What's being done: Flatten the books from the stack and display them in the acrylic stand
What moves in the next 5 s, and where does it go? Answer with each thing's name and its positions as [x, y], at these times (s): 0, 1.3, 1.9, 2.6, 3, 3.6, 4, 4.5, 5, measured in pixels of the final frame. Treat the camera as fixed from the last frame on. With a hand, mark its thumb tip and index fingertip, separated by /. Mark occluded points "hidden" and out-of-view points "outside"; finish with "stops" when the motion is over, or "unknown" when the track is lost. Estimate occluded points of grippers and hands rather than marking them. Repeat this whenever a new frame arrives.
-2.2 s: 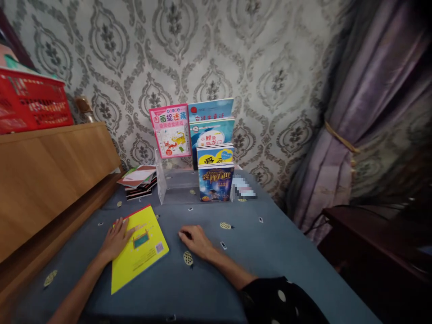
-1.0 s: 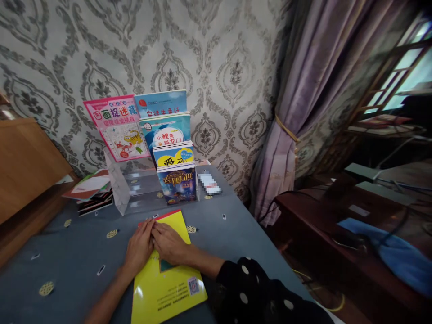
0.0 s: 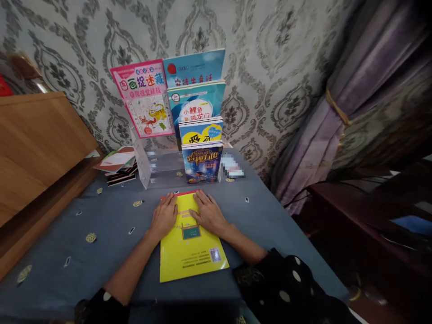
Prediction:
left hand: [175, 206]/[178, 197] [175, 205]/[179, 197] [186, 205]/[189, 196] [193, 204]/[197, 195] [191, 202]/[195, 194] [172, 202]/[174, 203] [171, 203]/[174, 203] [179, 200]/[178, 202] [188, 203]/[191, 195]
right hand: [191, 210]/[192, 196] [196, 204]/[195, 193] [197, 203]/[195, 193] [203, 201]/[196, 196] [204, 199]/[198, 195] [204, 198]/[198, 196] [206, 196]/[199, 195] [206, 196]/[199, 195] [208, 194]/[200, 191]

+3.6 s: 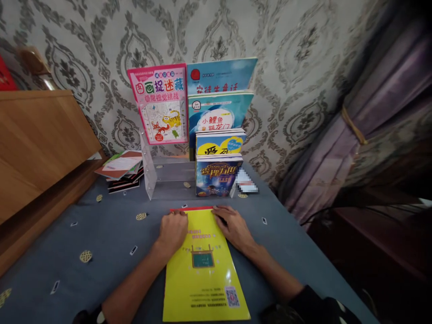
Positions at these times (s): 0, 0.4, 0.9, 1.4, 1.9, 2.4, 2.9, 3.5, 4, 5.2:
left hand: [180, 218]/[181, 219] [179, 219]/[181, 219] [188, 216]/[186, 219] [198, 221]/[202, 212] [213, 219]/[216, 209] [212, 218]/[215, 209] [184, 216]/[188, 213] [183, 216]/[185, 216] stops
right hand: [216, 217]/[208, 213] [218, 214]/[210, 212] [219, 215]/[211, 212] [220, 212]/[211, 208] [221, 210]/[213, 205] [219, 212]/[212, 205] [220, 212]/[212, 207] [193, 225]/[190, 209] [201, 223]/[201, 208] [205, 224]/[202, 210]

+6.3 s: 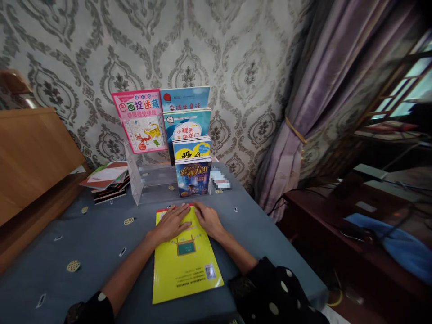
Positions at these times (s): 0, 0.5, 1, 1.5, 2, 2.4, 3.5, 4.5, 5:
left hand: [190, 223]/[192, 209] [195, 222]/[198, 209] [196, 228]/[201, 216] [202, 243]/[208, 227] [199, 231]/[207, 218] [200, 219]/[201, 207] [206, 233]/[211, 233] [189, 231]/[197, 223] [172, 201]/[179, 201]
right hand: [196, 209]/[190, 202] [198, 203]/[193, 199] [197, 204]/[193, 200] [197, 205]/[192, 203] [197, 204]/[192, 202] [197, 204]/[192, 200] [195, 206]/[190, 204] [196, 209]/[190, 205] [178, 217]/[175, 210]

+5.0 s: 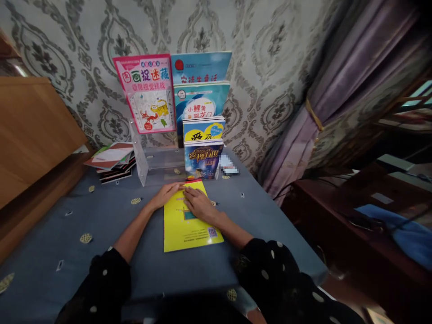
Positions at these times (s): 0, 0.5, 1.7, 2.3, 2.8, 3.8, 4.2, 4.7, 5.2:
left hand: [179, 185]/[186, 185] [175, 183]/[182, 186] [178, 187]/[183, 189] [178, 188]/[183, 189] [185, 216]/[188, 197] [183, 293]/[190, 245] [175, 270]/[178, 230] [171, 214]/[171, 195] [171, 203]/[171, 189]
right hand: [185, 200]/[181, 193] [163, 214]/[158, 204] [162, 278]/[156, 247] [206, 256]/[198, 229] [206, 255]/[200, 228] [207, 254]/[203, 229] stops

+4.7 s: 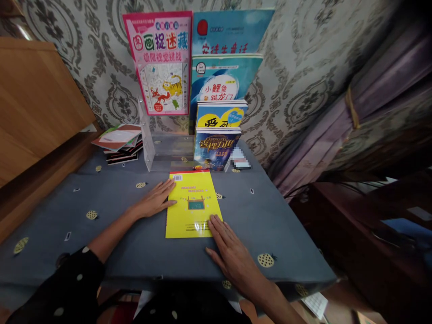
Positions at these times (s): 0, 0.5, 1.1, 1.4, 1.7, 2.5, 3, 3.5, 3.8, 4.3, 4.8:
yellow math workbook: [194, 203] [194, 203] [195, 217] [196, 233] [198, 237] [198, 222] [206, 190] [199, 215] stops
left hand: [175, 202]/[177, 183] [176, 191]/[177, 177] [175, 200]/[178, 186] [175, 211]/[178, 194] [174, 215]/[178, 197] [169, 211]/[177, 198] [178, 191]/[180, 190] [177, 203]/[174, 195] [173, 205]/[174, 198] [178, 192]/[178, 182] [197, 190]/[197, 180]
right hand: [210, 245]/[210, 221] [210, 245]/[210, 221] [216, 270]/[211, 242] [228, 281]/[216, 264] [231, 282]/[218, 270] [240, 228]/[231, 213] [227, 193]/[219, 187] [214, 197]/[213, 192] [213, 201]/[213, 189] [212, 202]/[209, 196] [212, 202]/[209, 196]

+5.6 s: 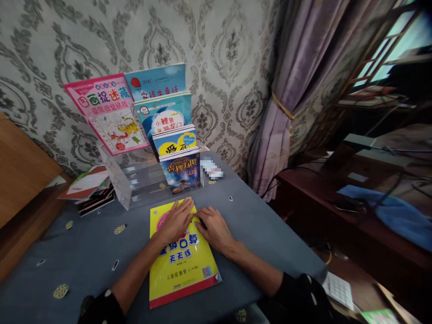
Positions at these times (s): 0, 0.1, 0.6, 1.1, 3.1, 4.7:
yellow math workbook: [180, 248] [180, 248] [180, 248] [180, 248] [108, 243] [87, 103]
left hand: [193, 214]/[197, 203] [194, 218]/[197, 205] [199, 249]/[204, 231] [200, 305]/[216, 284] [85, 240]/[104, 218] [73, 118]/[75, 114]
right hand: [197, 222]/[194, 220] [199, 218]/[195, 217] [197, 216]/[193, 216] [195, 221]/[191, 217] [152, 242]/[142, 232] [114, 109]/[115, 107]

